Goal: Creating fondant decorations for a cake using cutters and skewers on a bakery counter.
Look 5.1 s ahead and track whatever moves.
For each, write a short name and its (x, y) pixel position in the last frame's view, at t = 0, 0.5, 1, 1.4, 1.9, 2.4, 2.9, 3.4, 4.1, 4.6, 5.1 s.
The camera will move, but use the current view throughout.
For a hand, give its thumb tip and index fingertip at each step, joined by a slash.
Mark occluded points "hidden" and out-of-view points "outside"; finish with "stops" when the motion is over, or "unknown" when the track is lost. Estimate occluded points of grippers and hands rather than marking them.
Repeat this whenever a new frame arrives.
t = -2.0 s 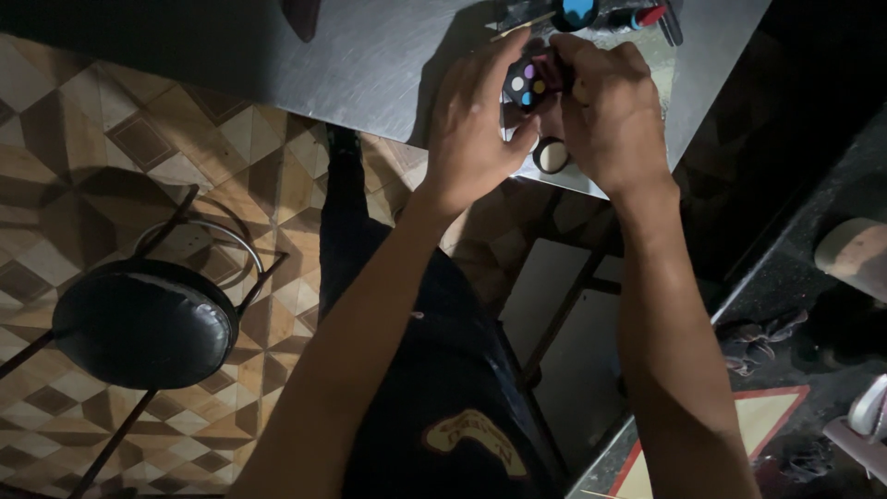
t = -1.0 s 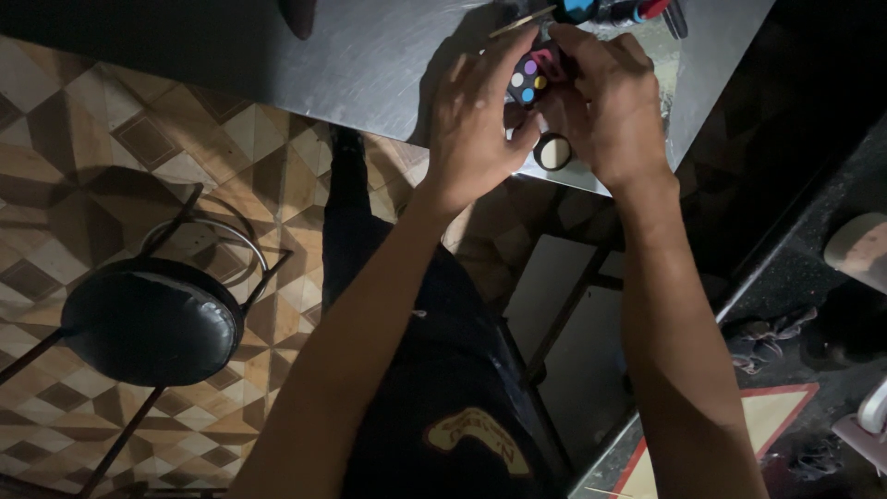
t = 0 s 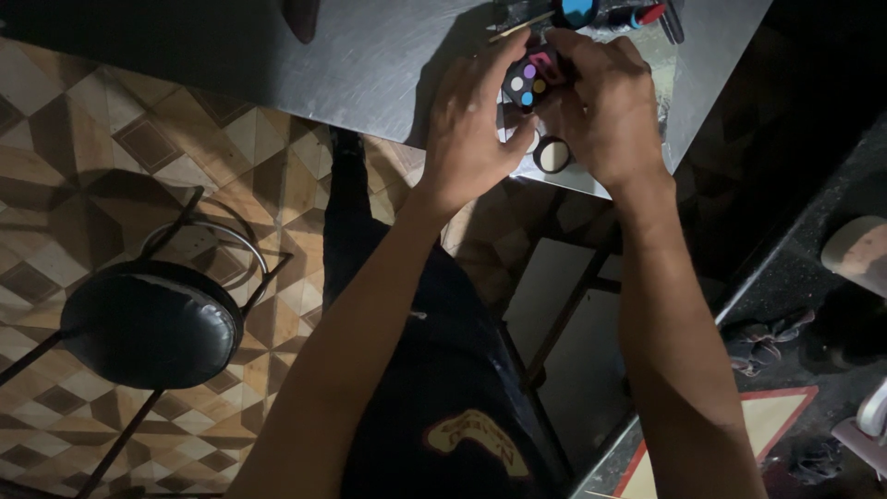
pink and black square fondant compact: (549, 67) (549, 69) (554, 61) (572, 80) (628, 244) (626, 434) (631, 473) outside stops
long wooden skewer: hidden hidden hidden hidden hidden (574, 497) (574, 497) outside (553, 472) (570, 464) outside
left hand: (532, 114)/(519, 26) (533, 119)/(521, 33) (533, 120)/(522, 32) (533, 125)/(526, 39) (663, 282)/(697, 207) (595, 342)/(589, 329) (652, 463)/(651, 450) outside outside outside outside
right hand: (558, 98)/(554, 37) (555, 99)/(555, 44) (555, 80)/(550, 30) (588, 100)/(589, 51) (679, 267)/(647, 223) (668, 459)/(662, 439) outside outside outside outside outside

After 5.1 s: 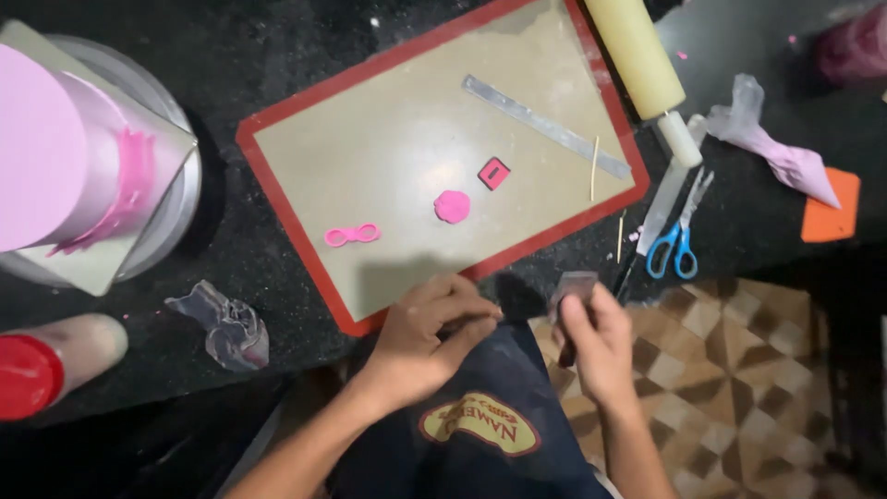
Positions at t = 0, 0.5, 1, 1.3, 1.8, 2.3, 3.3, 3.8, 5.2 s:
mini cleaver with black handle: (572, 297) (552, 365) (542, 391) (540, 390) (535, 391) (534, 390) (537, 355) (524, 349) (529, 355)
long wooden skewer: (493, 320) (516, 373) hidden hidden hidden hidden (529, 367) (511, 367) (518, 365)
left hand: (486, 319)/(490, 304) (476, 376)/(501, 358) (477, 387)/(488, 375) (473, 382)/(484, 373) (466, 384)/(476, 374) (477, 383)/(489, 375) (479, 363)/(492, 353) (462, 363)/(475, 349) (462, 363)/(476, 349)
right hand: (570, 296)/(561, 303) (515, 369)/(516, 358) (499, 381)/(508, 370) (496, 380)/(505, 366) (486, 378)/(500, 368) (494, 376)/(506, 374) (507, 358)/(517, 355) (501, 353)/(508, 352) (503, 356)/(523, 358)

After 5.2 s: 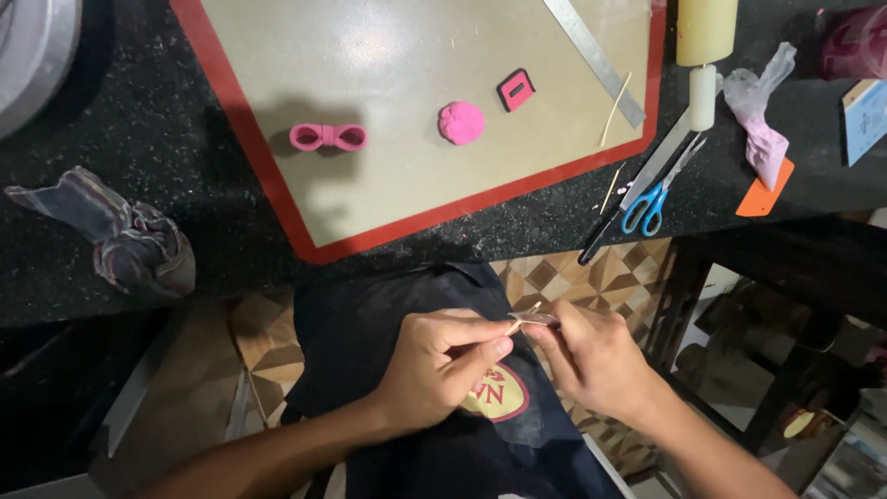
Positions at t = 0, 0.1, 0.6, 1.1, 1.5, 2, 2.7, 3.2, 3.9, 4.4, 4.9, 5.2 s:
mini cleaver with black handle: (535, 319) (536, 316) (530, 318) (526, 307) (510, 309) (495, 315) (487, 304) (502, 252) (538, 284) (542, 302) (538, 292) (535, 278)
long wooden skewer: (516, 324) (515, 328) (514, 320) (513, 313) (512, 307) (492, 297) (421, 287) (476, 264) (495, 291) (509, 312) (483, 320) (491, 305)
left hand: (503, 345)/(517, 329) (507, 346)/(517, 329) (505, 341)/(515, 329) (497, 336)/(507, 328) (490, 333)/(500, 319) (480, 282)/(500, 297) (430, 236)/(444, 236) (468, 275)/(489, 261) (492, 308)/(509, 296) (502, 320)/(521, 313) (499, 325)/(516, 280) (476, 329)/(490, 312)
right hand: (530, 330)/(550, 334) (531, 329)/(545, 333) (522, 331)/(528, 328) (520, 323)/(523, 320) (506, 324)/(503, 313) (488, 305)/(498, 300) (491, 300)/(502, 300) (507, 264)/(500, 261) (522, 296)/(525, 291) (528, 310)/(539, 303) (534, 299)/(532, 274) (533, 288)/(531, 291)

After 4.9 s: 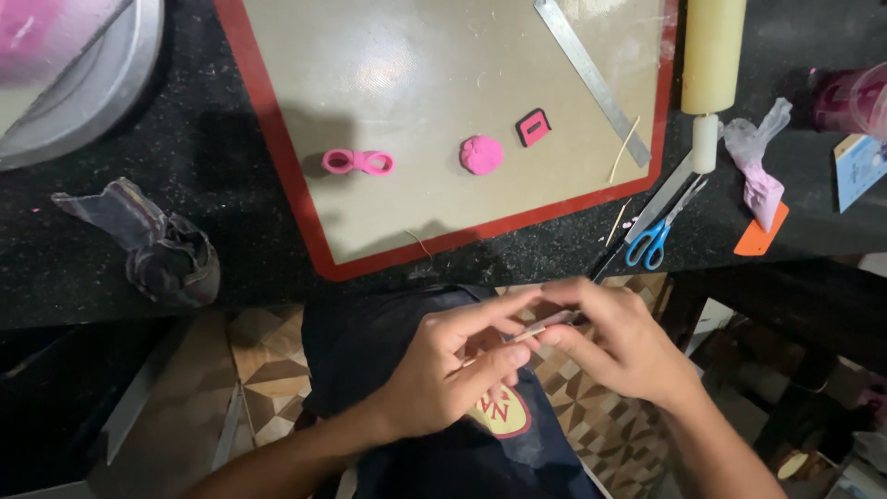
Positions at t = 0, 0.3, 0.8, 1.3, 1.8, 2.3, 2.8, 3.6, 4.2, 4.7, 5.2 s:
mini cleaver with black handle: (553, 322) (548, 307) (514, 323) (498, 326) (487, 327) (458, 329) (406, 351) (440, 248) hidden hidden hidden
long wooden skewer: (502, 347) (507, 332) (490, 337) (478, 341) (486, 336) (489, 329) (416, 283) (453, 258) (508, 229) (513, 232) (503, 236)
thin split skewer strip: hidden hidden hidden (506, 309) (512, 307) (501, 307) hidden hidden (527, 215) hidden hidden
left hand: (517, 351)/(533, 310) (493, 354)/(506, 338) (482, 357)/(491, 343) (458, 363)/(464, 350) (448, 360)/(456, 352) (450, 363)/(454, 330) (425, 217)/(438, 216) (448, 226)/(453, 215) (508, 227)/(510, 225) (518, 234)/(518, 230) (510, 236)/(508, 236)
right hand: (548, 328)/(547, 304) (545, 317)/(543, 319) (518, 338)/(512, 339) (505, 342)/(503, 345) (489, 340)/(488, 347) (465, 350)/(462, 339) (426, 351)/(446, 347) (462, 263)/(453, 257) (517, 257)/(505, 255) (518, 263)/(505, 260) (509, 263)/(498, 259)

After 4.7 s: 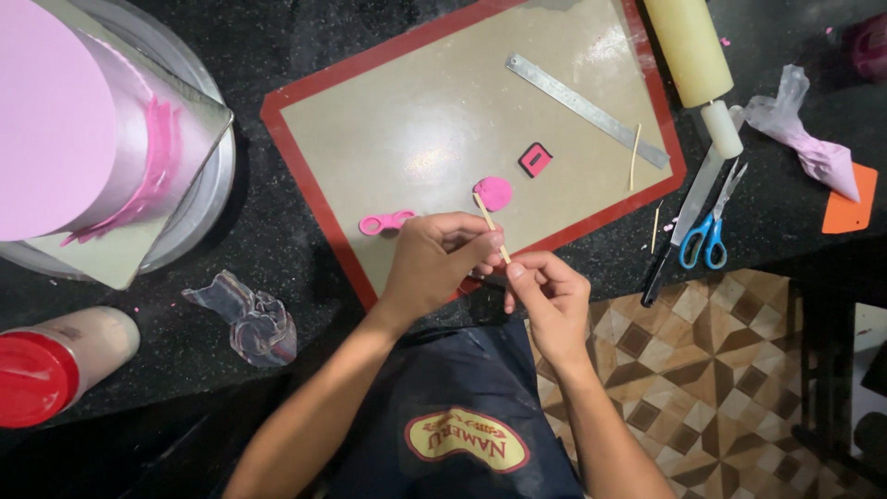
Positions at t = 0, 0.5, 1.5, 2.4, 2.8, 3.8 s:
mini cleaver with black handle: hidden hidden hidden (498, 274) (496, 294) (498, 342)
long wooden skewer: (499, 241) (496, 249) (487, 266) (452, 324) (459, 333) (480, 365)
thin split skewer strip: hidden hidden (470, 218) (429, 276) stops
left hand: (495, 238)/(500, 237) (495, 244)/(498, 246) (468, 241)/(475, 243) (446, 332)/(458, 322) (453, 342)/(469, 305) (472, 382)/(489, 362)
right hand: (515, 269)/(506, 269) (511, 272)/(503, 272) (505, 286)/(502, 274) (520, 290)/(513, 279) (500, 307)/(498, 303) (496, 352)/(503, 347)

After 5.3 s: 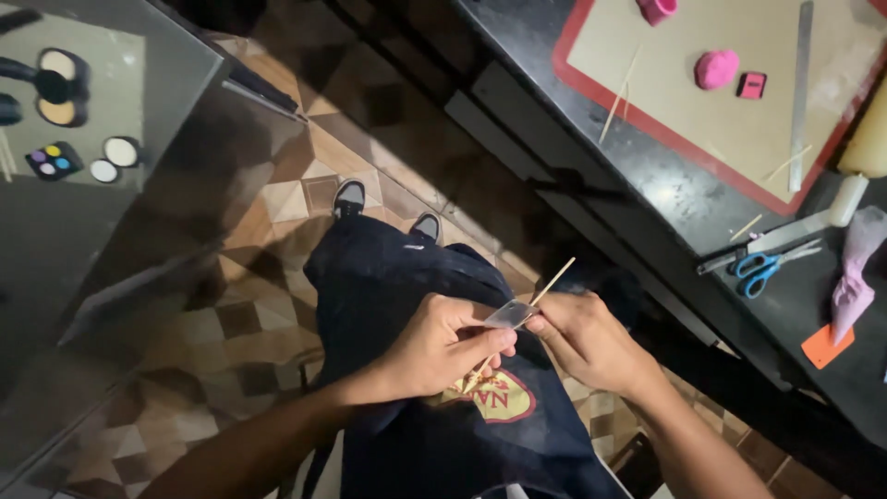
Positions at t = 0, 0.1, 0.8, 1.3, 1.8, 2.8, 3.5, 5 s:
mini cleaver with black handle: (510, 315) (491, 300) (405, 284) (371, 290) (432, 254) (709, 149) (729, 123) (729, 123)
long wooden skewer: (517, 319) (494, 306) (412, 278) (384, 271) (451, 237) (651, 110) (664, 46) (733, 82)
thin split skewer strip: (619, 96) (619, 96) (619, 96) (619, 96) (619, 96) (619, 96) (631, 100) (700, 100)
left hand: (511, 335)/(520, 331) (486, 328)/(496, 321) (382, 316)/(397, 307) (351, 310)/(368, 303) (454, 207)/(473, 217) (665, 96)/(655, 103) (684, 32)/(675, 35) (729, 74)/(719, 102)
right hand: (531, 320)/(535, 324) (510, 306)/(523, 313) (427, 288)/(444, 299) (391, 296)/(405, 306) (447, 276)/(445, 269) (700, 163)/(707, 163) (672, 47)/(668, 51) (801, 63)/(802, 59)

